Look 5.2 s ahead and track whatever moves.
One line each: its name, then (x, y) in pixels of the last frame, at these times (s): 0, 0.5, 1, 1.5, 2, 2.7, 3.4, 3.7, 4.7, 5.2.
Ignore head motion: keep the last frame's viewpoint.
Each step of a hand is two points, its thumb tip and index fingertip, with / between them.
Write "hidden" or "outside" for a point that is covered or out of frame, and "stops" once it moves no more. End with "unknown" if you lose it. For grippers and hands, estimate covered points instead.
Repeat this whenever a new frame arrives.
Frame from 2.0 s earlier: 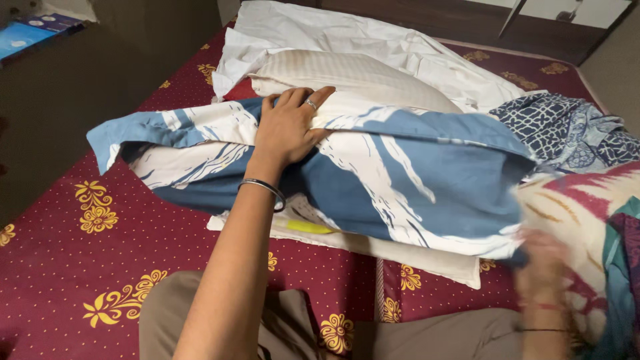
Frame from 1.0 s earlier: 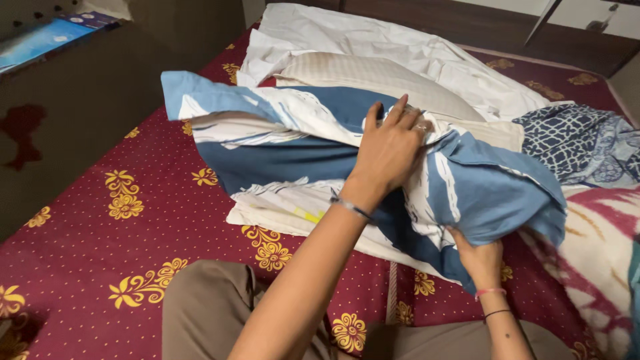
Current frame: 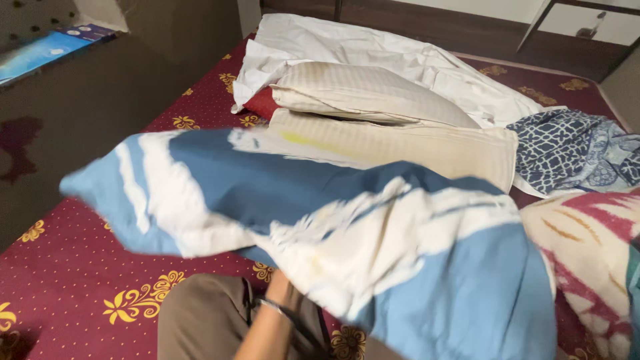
pillow in blue, white and yellow pillowcase: (335, 215) (381, 159) (379, 149) (373, 148) (370, 145) (369, 144) (373, 144) (370, 147) stops
left hand: (266, 207)/(299, 191) (277, 193)/(303, 191) (353, 196)/(314, 166) (312, 262)/(313, 256) (302, 256)/(297, 262) (334, 278)/(334, 248) (325, 280)/(335, 268) (302, 263)/(308, 247) (356, 280)/(349, 259) (386, 276)/(385, 269)
right hand: (477, 263)/(487, 250) (414, 272)/(409, 256) (385, 250)/(375, 231) (359, 271)/(359, 256) (372, 220)/(372, 208) (369, 220)/(369, 210) (360, 229)/(362, 220) (362, 229)/(363, 221) (426, 280)/(413, 264) (436, 268)/(433, 259)

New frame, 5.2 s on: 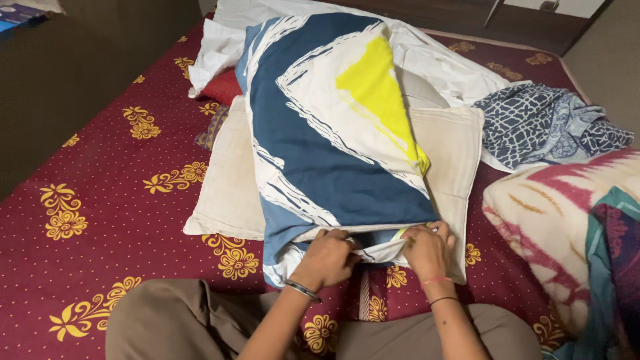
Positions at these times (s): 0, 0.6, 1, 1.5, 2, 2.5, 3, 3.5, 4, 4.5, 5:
pillow in blue, white and yellow pillowcase: (335, 130) (336, 127) (337, 133) (343, 132) (341, 135) (340, 135) (338, 137) (338, 142) (340, 144) (338, 144) (332, 150)
left hand: (353, 261)/(353, 253) (368, 221)/(376, 209) (372, 255)/(362, 238) (326, 244)/(310, 245) (312, 229)/(297, 206) (398, 231)/(398, 201) (257, 260)/(251, 231) (276, 270)/(249, 245) (248, 254)/(238, 254) (274, 237)/(258, 213) (269, 231)/(257, 225)
right hand: (405, 248)/(401, 239) (424, 250)/(429, 230) (428, 232)/(430, 226) (413, 231)/(420, 211) (429, 225)/(430, 206) (426, 226)/(434, 209) (424, 231)/(420, 221) (418, 250)/(436, 212) (446, 235)/(453, 224) (435, 233)/(446, 211) (398, 243)/(407, 246)

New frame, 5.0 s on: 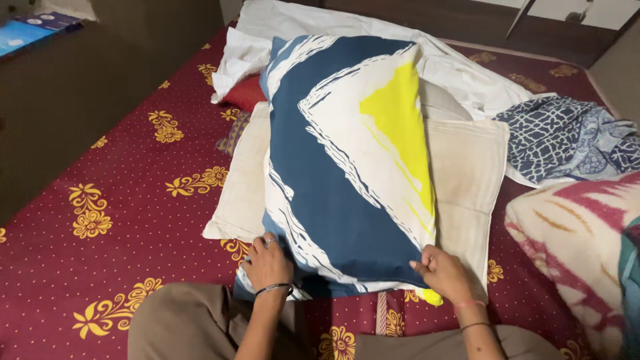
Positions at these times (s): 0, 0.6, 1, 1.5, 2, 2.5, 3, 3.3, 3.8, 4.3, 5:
pillow in blue, white and yellow pillowcase: (350, 160) (345, 158) (346, 156) (348, 159) (348, 158) (345, 161) (343, 167) (348, 180) (331, 188) (337, 193) (328, 178)
left hand: (284, 240)/(272, 233) (395, 261)/(393, 227) (367, 265)/(363, 232) (276, 221)/(271, 221) (263, 222)/(255, 221) (239, 229)/(231, 226) (270, 223)/(268, 219) (313, 251)/(310, 240) (376, 279)/(368, 272) (261, 250)/(248, 257) (260, 254)/(263, 254)
right hand: (414, 258)/(424, 262) (403, 253)/(420, 223) (401, 253)/(420, 224) (404, 253)/(421, 225) (403, 253)/(422, 224) (420, 237)/(445, 224) (410, 248)/(421, 250) (445, 231)/(456, 224) (445, 149)/(451, 132) (423, 241)/(444, 244) (433, 217)/(447, 221)

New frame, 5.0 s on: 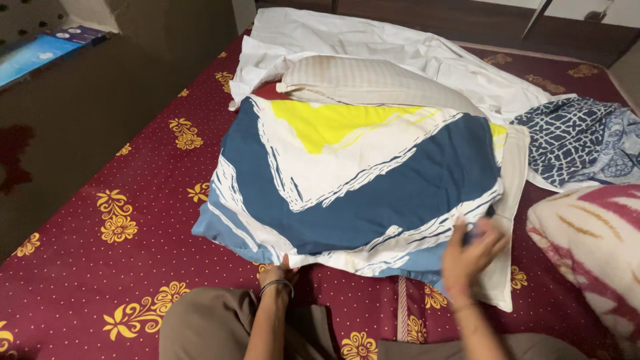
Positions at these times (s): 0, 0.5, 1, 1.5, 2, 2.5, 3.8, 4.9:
pillow in blue, white and yellow pillowcase: (352, 182) (348, 187) (345, 186) (348, 186) (344, 186) (344, 188) (361, 193) (359, 199)
left hand: (283, 257)/(285, 258) (275, 262)/(279, 261) (272, 261)/(276, 261) (271, 260)/(270, 262) (266, 242)/(254, 238) (428, 323)/(442, 288) (212, 229)/(205, 243) (209, 236)/(196, 242)
right hand: (462, 221)/(477, 225) (439, 277)/(431, 281) (468, 288)/(462, 284) (488, 300)/(481, 291) (464, 294)/(455, 290) (457, 298)/(452, 293) (474, 273)/(470, 276) (432, 198)/(451, 179)

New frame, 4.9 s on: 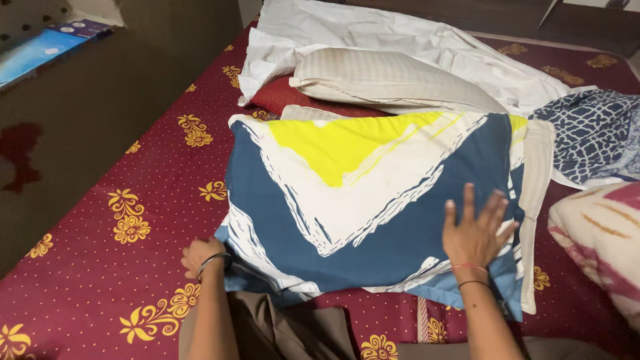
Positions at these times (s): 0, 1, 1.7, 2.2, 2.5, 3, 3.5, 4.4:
pillow in blue, white and yellow pillowcase: (372, 202) (362, 200) (372, 223) (370, 226) (361, 228) (374, 228) (385, 230) (396, 239)
left hand: (213, 238)/(200, 245) (266, 210)/(230, 192) (247, 202)/(231, 214) (245, 205)/(230, 213) (235, 199)/(239, 208) (231, 197)/(244, 197) (170, 160)/(204, 150) (171, 107)/(192, 138)
right hand: (451, 203)/(472, 183) (458, 163)/(482, 147) (313, 206)/(315, 180) (491, 171)/(516, 165) (468, 180)/(501, 175) (502, 202)/(534, 182) (553, 252)/(576, 212) (638, 212)/outside

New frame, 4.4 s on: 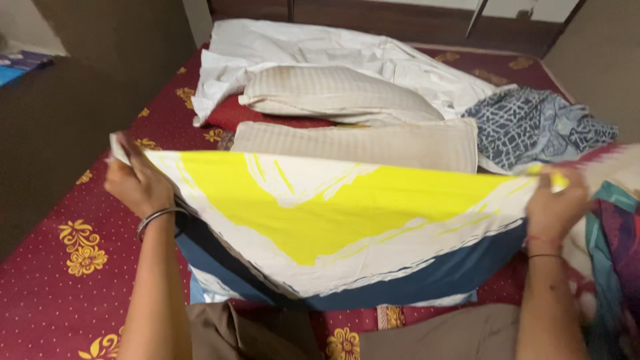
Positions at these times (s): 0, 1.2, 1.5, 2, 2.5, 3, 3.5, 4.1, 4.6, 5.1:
pillow in blue, white and yellow pillowcase: (345, 230) (351, 243) (363, 224) (358, 193) (346, 210) (345, 211) (348, 209) (349, 205) (349, 208) (339, 202)
left hand: (118, 134)/(144, 161) (269, 261)/(286, 179) (261, 217)/(276, 164) (274, 238)/(288, 219) (298, 291)/(305, 268) (290, 256)/(273, 231) (294, 252)/(260, 221) (292, 235)/(256, 208) (290, 236)/(255, 209) (275, 180)/(249, 160)
right hand: (544, 179)/(551, 181) (415, 264)/(415, 210) (425, 227)/(437, 184) (414, 244)/(406, 222) (370, 263)/(373, 242) (470, 199)/(486, 190) (482, 191)/(493, 189) (498, 148)/(497, 148) (464, 141)/(472, 139) (408, 155)/(413, 139)

